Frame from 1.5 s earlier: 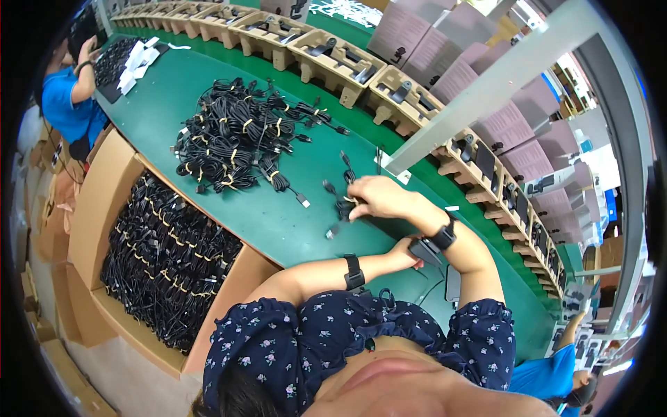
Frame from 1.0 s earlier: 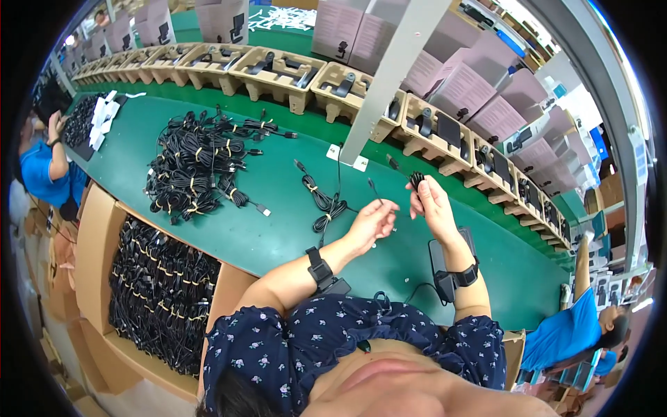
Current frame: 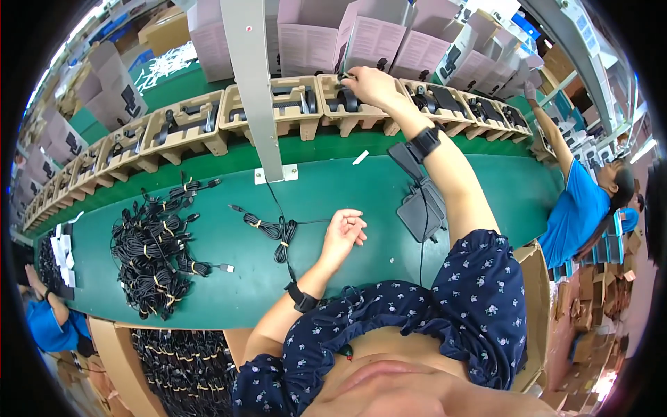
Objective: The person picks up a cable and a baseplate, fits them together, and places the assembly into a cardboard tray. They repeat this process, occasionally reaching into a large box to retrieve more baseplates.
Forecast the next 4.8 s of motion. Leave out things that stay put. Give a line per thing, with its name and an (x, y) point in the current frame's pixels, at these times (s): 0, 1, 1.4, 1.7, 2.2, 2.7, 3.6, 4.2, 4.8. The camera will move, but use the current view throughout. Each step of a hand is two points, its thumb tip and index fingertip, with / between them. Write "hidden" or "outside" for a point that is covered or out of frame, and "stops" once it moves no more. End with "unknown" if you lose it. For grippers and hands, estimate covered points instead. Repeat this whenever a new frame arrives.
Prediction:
coiled black USB cable: (346, 79) hidden hidden (378, 100) stops
coiled black USB cable: (283, 243) (283, 243) (283, 243) (283, 243) (283, 243) (283, 243) (283, 243) (272, 236) (313, 190)
black square baseplate: (420, 214) (420, 214) (420, 214) (420, 214) (416, 215) (356, 95) (333, 92) stops
left hand: (363, 223)/(361, 214) (358, 224)/(358, 216) (355, 224)/(358, 217) (351, 218)/(352, 212) (349, 221)/(351, 217) (350, 221)/(352, 215) (354, 224)/(356, 216) (348, 221)/(353, 224) (319, 201)/(323, 196)
right hand: (345, 82)/(352, 77) (338, 85)/(341, 81) (341, 91)/(341, 87) (371, 104)/(374, 95) (397, 227)/(408, 197) (344, 90)/(354, 85) (320, 105)/(316, 98) (282, 243)/(273, 238) (320, 199)/(321, 189)

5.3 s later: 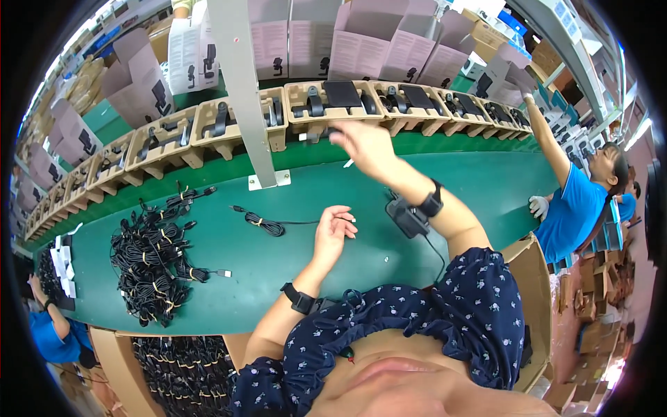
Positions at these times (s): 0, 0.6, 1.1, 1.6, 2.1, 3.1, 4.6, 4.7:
coiled black USB cable: (333, 132) hidden hidden hidden hidden hidden (352, 89) (352, 89)
black square baseplate: (419, 204) (419, 204) (419, 204) (419, 204) (419, 204) (419, 204) (375, 240) (374, 240)
left hand: (346, 222)/(348, 208) (352, 231)/(356, 221) (350, 231)/(355, 224) (349, 233)/(354, 224) (354, 233)/(359, 228) (341, 230)/(345, 226) (338, 216)/(343, 212) (340, 214)/(341, 210)
right hand: (336, 139)/(336, 124) (309, 95)/(312, 92) (328, 92)/(331, 89) (315, 98)/(316, 96) (323, 94)/(329, 86) (327, 90)/(327, 84) (352, 227)/(359, 217) (352, 218)/(361, 212)

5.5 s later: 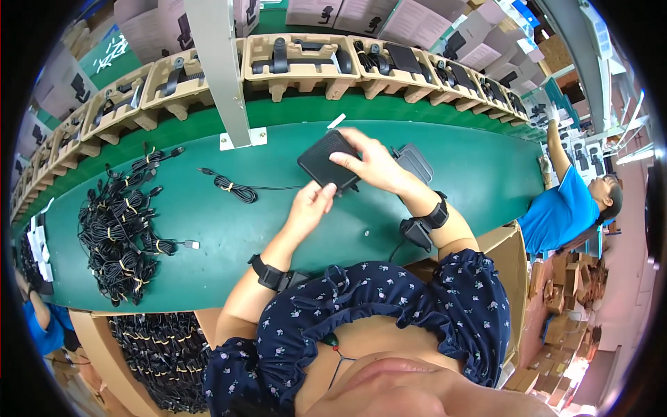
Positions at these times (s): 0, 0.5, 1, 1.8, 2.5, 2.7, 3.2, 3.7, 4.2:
coiled black USB cable: (236, 189) (236, 189) (236, 189) (270, 143) (296, 170) (297, 164) (339, 50) (325, 54) (314, 57)
black square baseplate: (329, 162) (339, 39) (380, 63) stops
left hand: (336, 185)/(337, 192) (343, 184)/(349, 190) (338, 187)/(342, 194) (320, 177)/(327, 175) (306, 177)/(309, 179) (308, 178)/(310, 174) (321, 187)/(321, 176) (323, 190)/(326, 182) (323, 192)/(326, 187)
right hand: (337, 156)/(337, 132) (345, 29)/(349, 26) (324, 53)/(330, 54) (275, 150)/(272, 150) (300, 173)/(300, 154) (305, 181)/(303, 164) (338, 60)/(348, 54) (321, 62)/(324, 64) (317, 61)/(328, 60)

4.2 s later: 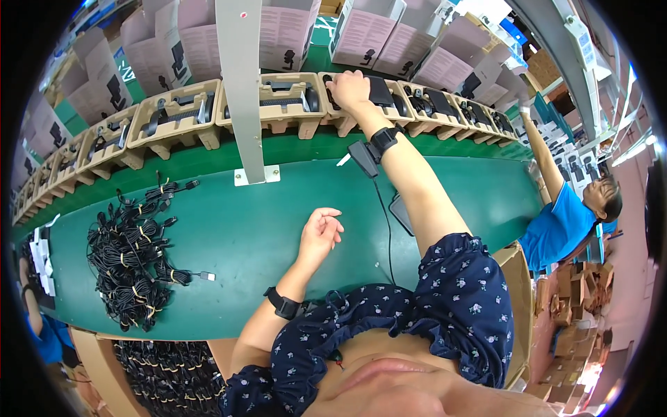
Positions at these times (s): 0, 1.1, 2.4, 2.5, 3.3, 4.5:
coiled black USB cable: (330, 85) (386, 101) stops
coiled black USB cable: hidden hidden hidden hidden (158, 198) (306, 171)
black square baseplate: (402, 213) (405, 199) (325, 86) (319, 87) (336, 86) (336, 86)
left hand: (337, 219)/(340, 214) (332, 212)/(335, 208) (342, 215)/(346, 212) (342, 215)/(346, 212) (355, 209)/(356, 202) (332, 215)/(332, 206)
right hand: (330, 85)/(340, 84) (389, 203)/(405, 179) (324, 79)/(336, 73) (323, 84)/(334, 77) (176, 186)/(160, 168) (302, 179)/(300, 171)

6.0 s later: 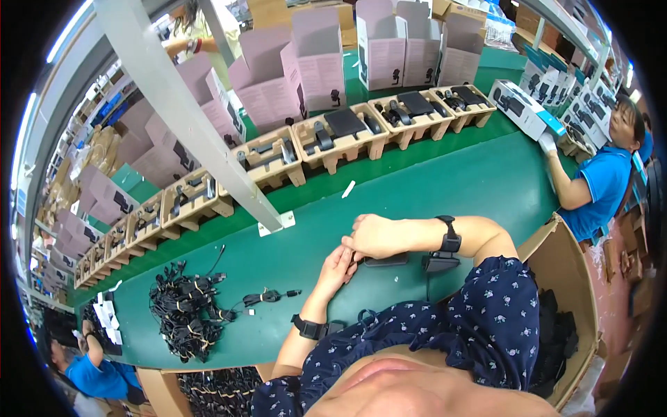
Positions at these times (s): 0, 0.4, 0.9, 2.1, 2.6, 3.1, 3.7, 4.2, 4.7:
coiled black USB cable: hidden (315, 134) hidden (294, 157) stops
black square baseplate: (387, 259) (387, 259) (387, 259) (387, 259) (318, 246) (252, 167) (289, 153) (289, 126) (308, 134)
left hand: (349, 247)/(356, 257) (340, 242)/(339, 233) (346, 249)/(346, 241) (340, 249)/(341, 243) (330, 248)/(326, 238) (328, 251)/(322, 239) (334, 250)/(333, 241) stops
right hand: (356, 256)/(350, 241) (328, 134)/(332, 122) (318, 131)/(321, 127) (361, 211)/(357, 185) (347, 234)/(346, 222) (284, 141)/(289, 143) (309, 132)/(306, 123) (305, 117)/(313, 111) (318, 130)/(333, 122)

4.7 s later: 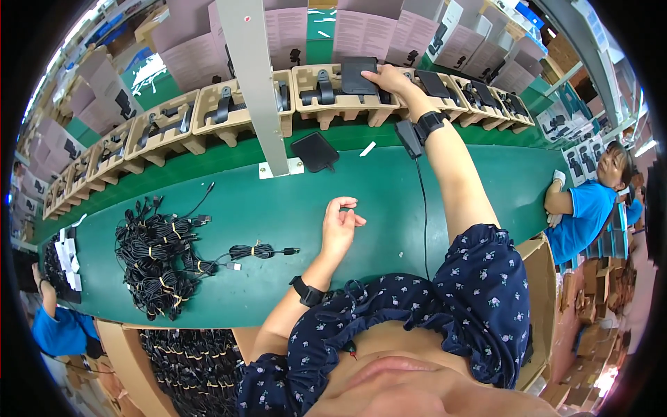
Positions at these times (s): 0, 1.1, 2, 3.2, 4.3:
coiled black USB cable: (251, 251) (251, 251) (251, 251) (246, 248) (337, 186)
black square baseplate: (315, 152) (321, 169) (298, 79) (294, 90) (294, 90)
left hand: (352, 211)/(353, 200) (346, 205)/(343, 193) (340, 203)/(340, 194) (355, 210)/(354, 196) (332, 193)/(347, 191)
right hand: (361, 76)/(376, 74) (326, 180)/(318, 160) (307, 66)/(312, 69) (262, 252)/(252, 238) (338, 203)/(335, 168)

